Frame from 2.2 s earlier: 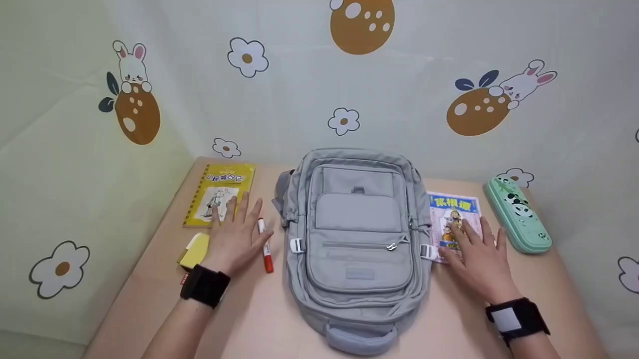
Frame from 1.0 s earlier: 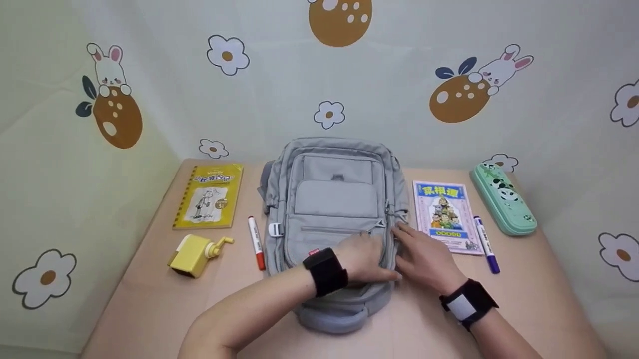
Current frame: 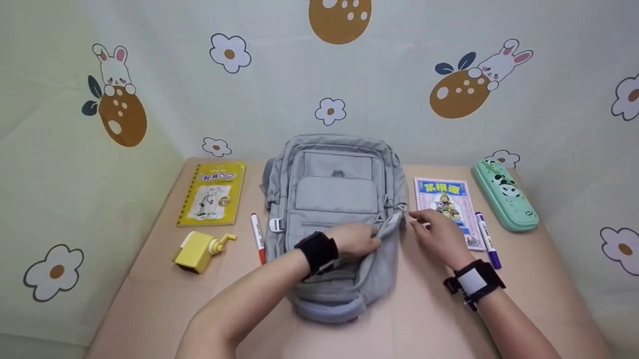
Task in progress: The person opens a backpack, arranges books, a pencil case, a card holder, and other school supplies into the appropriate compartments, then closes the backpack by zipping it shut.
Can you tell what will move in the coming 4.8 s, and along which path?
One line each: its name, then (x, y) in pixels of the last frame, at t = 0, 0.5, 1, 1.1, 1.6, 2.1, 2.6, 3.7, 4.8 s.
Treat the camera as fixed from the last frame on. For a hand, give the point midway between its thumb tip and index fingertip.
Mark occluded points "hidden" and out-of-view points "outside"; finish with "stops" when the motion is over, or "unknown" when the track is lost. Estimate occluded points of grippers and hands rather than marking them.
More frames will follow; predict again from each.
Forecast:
left hand: (371, 246) (370, 244) (372, 246) (371, 247) (374, 251) (378, 257) (349, 298) (358, 282) (305, 284)
right hand: (407, 222) (400, 220) (401, 223) (400, 223) (404, 238) (399, 255) (401, 258) (399, 288) (396, 293)

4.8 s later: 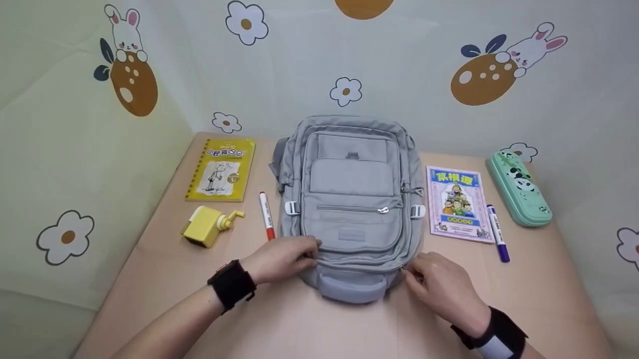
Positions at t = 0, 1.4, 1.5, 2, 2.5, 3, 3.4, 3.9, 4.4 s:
left hand: (312, 265) (313, 264) (314, 263) (341, 282) (332, 274) (290, 264) (291, 272) (294, 270) (281, 258)
right hand: (404, 280) (385, 271) (383, 273) (380, 272) (381, 273) (382, 274) (361, 274) (328, 277) (330, 282)

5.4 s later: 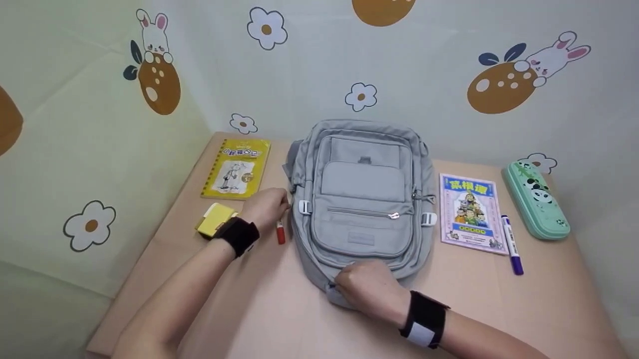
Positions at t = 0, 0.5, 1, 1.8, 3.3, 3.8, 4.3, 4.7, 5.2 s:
left hand: (282, 209) (286, 197) (286, 200) (310, 268) (321, 181) (324, 172) (314, 175) (315, 171) (316, 169)
right hand: (337, 290) (338, 291) (336, 288) (389, 278) (416, 204) (424, 193) (420, 178) (417, 179) (467, 182)

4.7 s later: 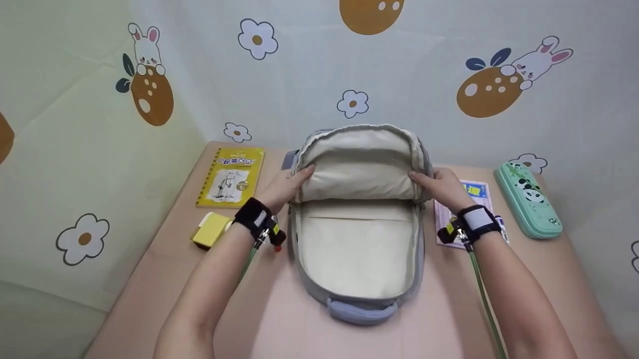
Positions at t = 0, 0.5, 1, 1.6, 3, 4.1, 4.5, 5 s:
pink illustrated book: (466, 212) (466, 212) (466, 212) (465, 214) (458, 216) (487, 199) (465, 214) (381, 246)
right hand: (410, 183) (459, 185) (454, 222) (447, 214) (459, 219) (512, 193) (487, 204) (395, 234)

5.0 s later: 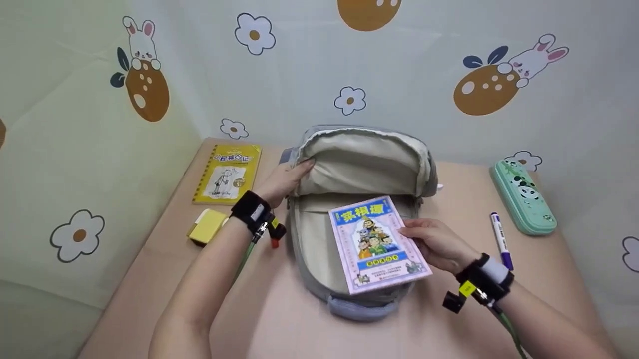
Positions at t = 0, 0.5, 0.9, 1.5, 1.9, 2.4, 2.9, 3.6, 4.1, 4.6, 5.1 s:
pink illustrated book: (378, 242) (357, 212) (354, 211) (361, 212) stops
left hand: (311, 169) (312, 171) (311, 172) (313, 172) (312, 173) (312, 174) (313, 173) (247, 171) (220, 192) (217, 188) (201, 178)
right hand: (392, 231) (375, 205) (376, 198) (397, 204) (437, 202) (404, 189) (412, 187) stops

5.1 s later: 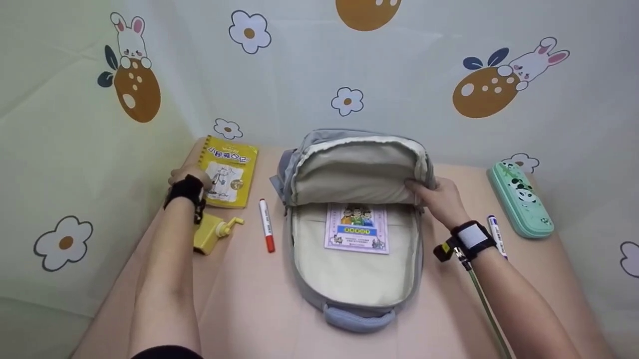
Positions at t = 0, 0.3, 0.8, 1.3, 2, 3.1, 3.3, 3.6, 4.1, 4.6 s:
yellow book: (225, 173) (225, 167) (232, 137) (307, 200) (345, 257) (358, 220) stops
left hand: (194, 181) (202, 171) (205, 151) (266, 193) (318, 247) (335, 221) (329, 225) (305, 216) (294, 187) (292, 206)

